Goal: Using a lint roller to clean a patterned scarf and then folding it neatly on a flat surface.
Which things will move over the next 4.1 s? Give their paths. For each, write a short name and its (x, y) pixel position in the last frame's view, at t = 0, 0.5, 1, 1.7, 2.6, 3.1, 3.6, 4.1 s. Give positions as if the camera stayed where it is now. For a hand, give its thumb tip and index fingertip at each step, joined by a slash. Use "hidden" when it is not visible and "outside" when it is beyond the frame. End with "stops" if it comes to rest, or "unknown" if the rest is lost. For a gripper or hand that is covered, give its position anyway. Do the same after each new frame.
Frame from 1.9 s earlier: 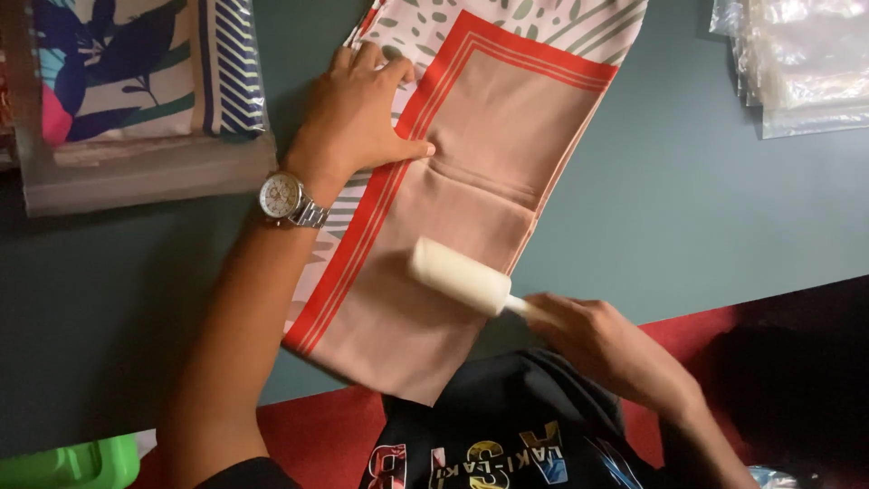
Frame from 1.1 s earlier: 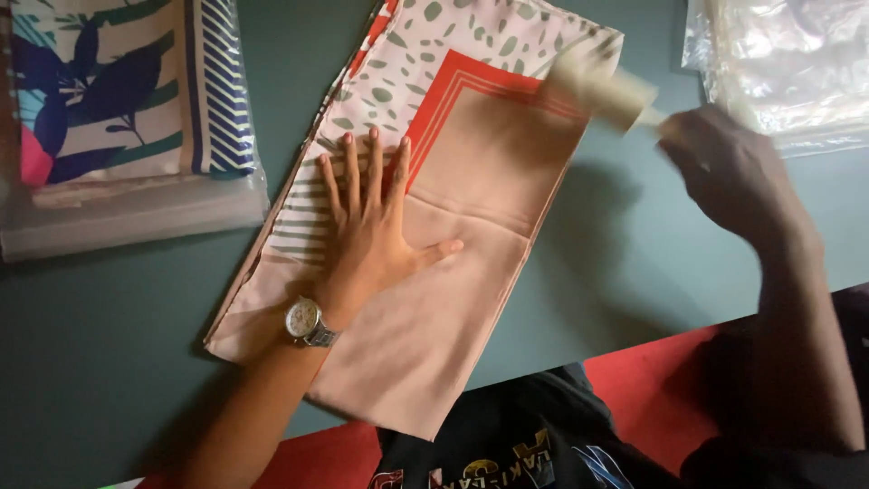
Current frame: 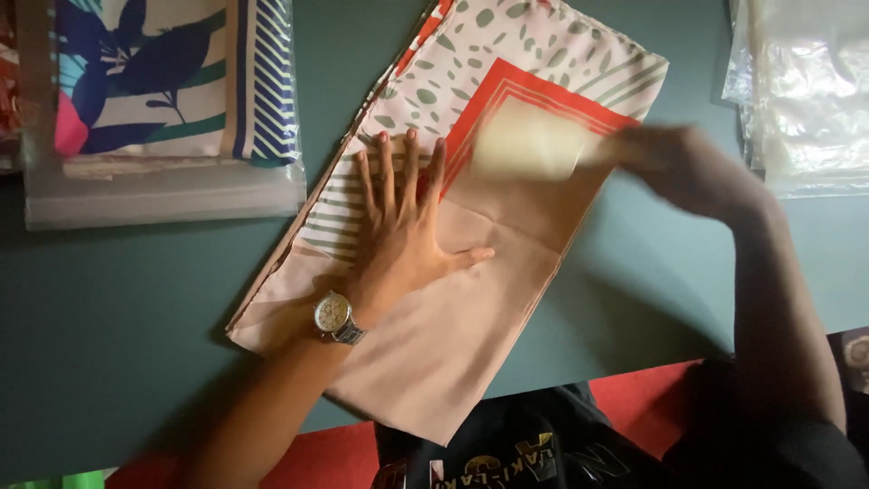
beige patterned scarf with red border: (445, 206) (445, 206) (445, 206) (458, 205) (454, 162) (468, 163) (478, 168) (480, 166)
white lint roller: (535, 144) (515, 121) outside (706, 31) (731, 43) stops
left hand: (495, 256)/(438, 142) (494, 256)/(435, 149) (491, 254)/(433, 146) (456, 190)/(443, 100) (493, 316)/(488, 230) (537, 371)/(534, 287) (517, 379)/(512, 391) (484, 360)/(514, 357)
right hand: (625, 154)/(603, 149) (603, 128)/(583, 120) (610, 10)/(610, 15) (722, 102)/(728, 122) (460, 92)/outside (509, 135)/(490, 63) (555, 380)/(550, 355) (577, 375)/(576, 364)

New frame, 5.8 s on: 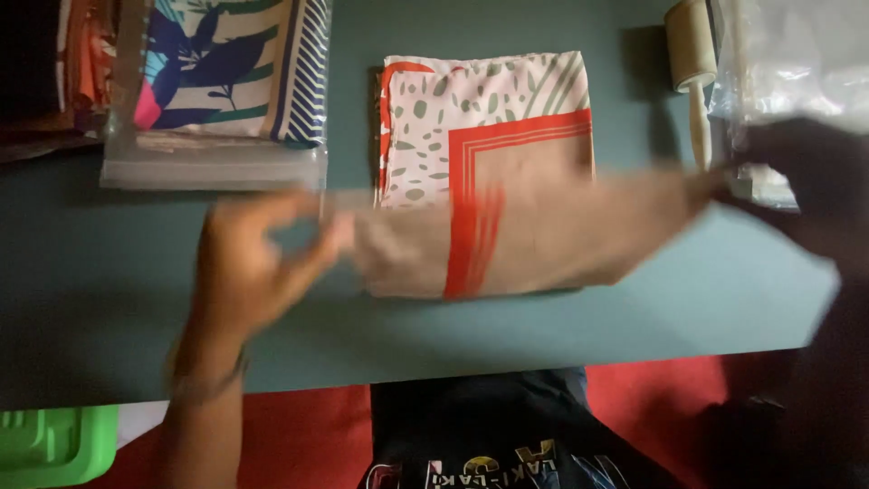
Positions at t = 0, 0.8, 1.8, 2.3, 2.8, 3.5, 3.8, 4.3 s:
beige patterned scarf with red border: (486, 204) (482, 154) stops
left hand: (346, 232)/(339, 223) (368, 91)/(384, 92) (455, 153)/(431, 91) (431, 235)/(428, 166) (407, 76)/(398, 41) (379, 69)/(384, 37) (384, 79)/(390, 44) (384, 76)/(392, 76)
right hand: (780, 176)/(770, 149) (571, 51)/(576, 61) (492, 156)/(530, 88) (659, 123)/(697, 77) (554, 46)/(556, 23) (564, 69)/(557, 52) (564, 73)/(562, 62) (559, 69)/(562, 66)

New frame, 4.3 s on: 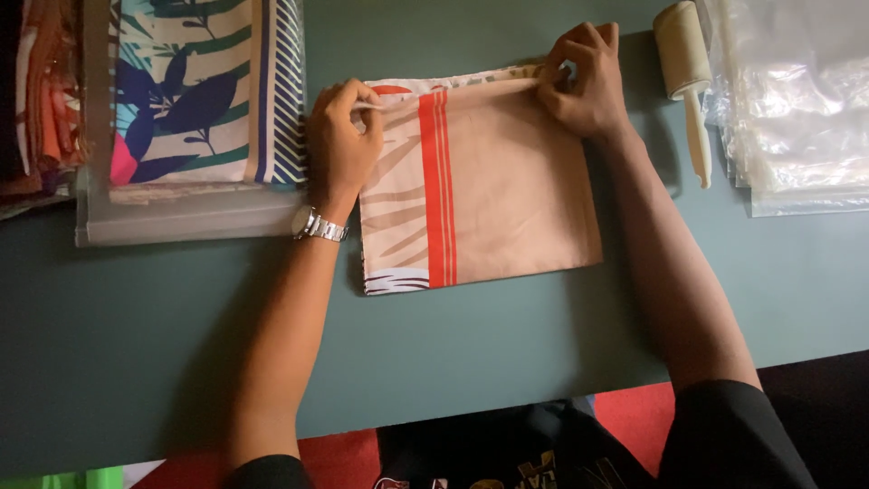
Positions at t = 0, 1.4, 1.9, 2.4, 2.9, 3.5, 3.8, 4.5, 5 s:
white lint roller: (683, 56) (683, 56) (683, 56) (683, 56) (683, 56) (683, 56) (683, 56) (493, 157) (458, 197)
left hand: (367, 107)/(375, 107) (364, 96)/(372, 70) (415, 110)/(420, 91) (438, 139)/(412, 73) (476, 269)/(458, 162) (458, 282)/(433, 165) (438, 251)/(409, 149) (421, 239)/(386, 159) (432, 259)/(400, 174)
right hand: (548, 83)/(550, 80) (563, 74)/(558, 69) (527, 97)/(527, 73) (488, 156)/(513, 78) (471, 251)/(481, 147) (522, 266)/(542, 141) (632, 120)/(626, 85) (572, 187)/(566, 177) (530, 212)/(510, 195)

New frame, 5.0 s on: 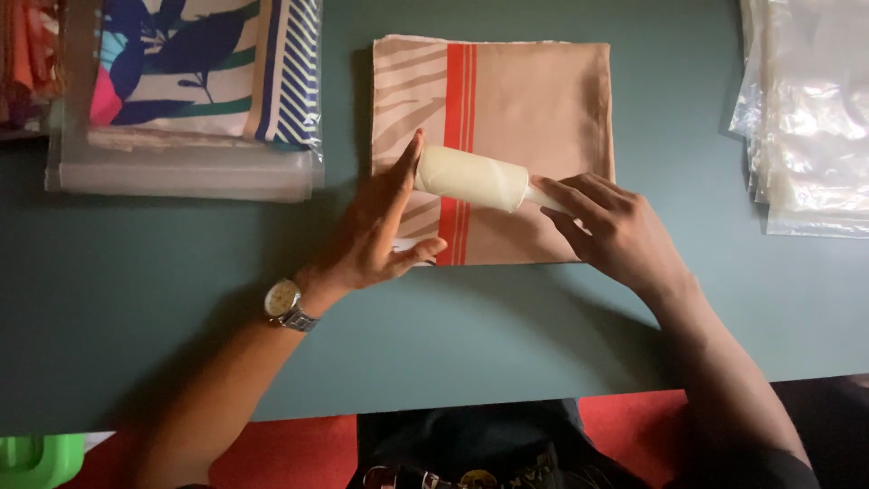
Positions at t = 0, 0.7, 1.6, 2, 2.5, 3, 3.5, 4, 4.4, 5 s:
white lint roller: (477, 179) (428, 269) (465, 219) (502, 194) (602, 76) (666, 46) (611, 84) (633, 224) (618, 227) (618, 128)
left hand: (443, 242)/(420, 146) (372, 172)/(410, 138) (406, 192)/(412, 146) (429, 242)/(427, 158) (428, 239)/(427, 167) stops
right hand: (552, 204)/(534, 182) (502, 266)/(508, 259) (544, 235)/(530, 215) (589, 212)/(574, 197) (664, 127)/(667, 113) (712, 103)/(723, 93) (687, 113)/(686, 106) (693, 123)/(695, 175) (661, 179)/(666, 179) (667, 152)/(681, 155)

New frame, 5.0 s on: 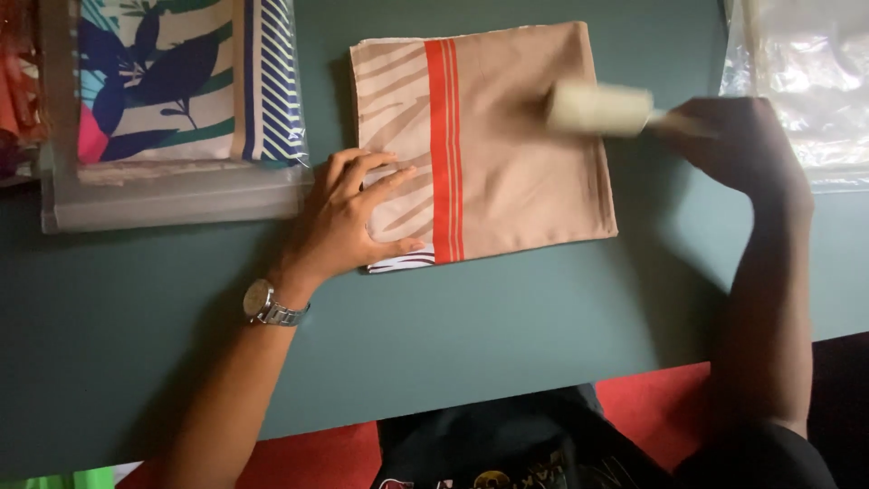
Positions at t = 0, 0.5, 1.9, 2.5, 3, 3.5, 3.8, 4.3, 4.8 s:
white lint roller: (606, 110) (611, 46) (440, 215) (432, 286) (439, 229) (451, 225) (487, 159) (491, 107) (438, 76)
left hand: (425, 243)/(418, 172) (427, 246)/(416, 169) (375, 209)/(396, 146) (383, 209)/(408, 159) (417, 254)/(407, 215) (408, 263)/(418, 176) (422, 280)/(417, 153) (428, 251)/(378, 131) (426, 247)/(375, 147)
right hand: (658, 129)/(672, 131) (669, 90)/(665, 82) (529, 225)/(526, 220) (504, 266)/(498, 255) (522, 229)/(516, 214) (534, 221)/(523, 204) (578, 172)/(560, 166) (571, 125)/(562, 116) (518, 72)/(503, 62)

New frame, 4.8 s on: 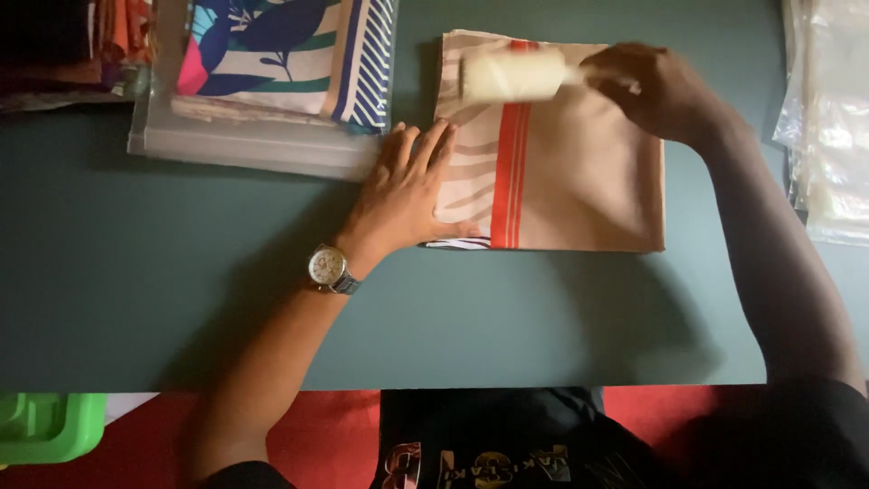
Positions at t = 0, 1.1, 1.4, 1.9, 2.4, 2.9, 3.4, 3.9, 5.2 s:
white lint roller: (517, 75) (548, 65) (650, 42) (658, 85) (632, 99) (677, 71) (561, 80) (528, 61) (518, 77)
left hand: (481, 232)/(451, 130) (482, 231)/(451, 130) (481, 230)/(453, 129) (487, 222)/(458, 129) (482, 213)/(457, 136) (480, 218)/(460, 137) (478, 215)/(462, 150) (476, 215)/(457, 152) (468, 192)/(449, 135)
right hand: (595, 83)/(581, 72) (621, 85)/(616, 72) (703, 86)/(708, 66) (717, 124)/(719, 109) (691, 128)/(688, 110) (728, 108)/(734, 125) (642, 108)/(623, 102) (597, 73)/(593, 63) (584, 93)/(577, 85)

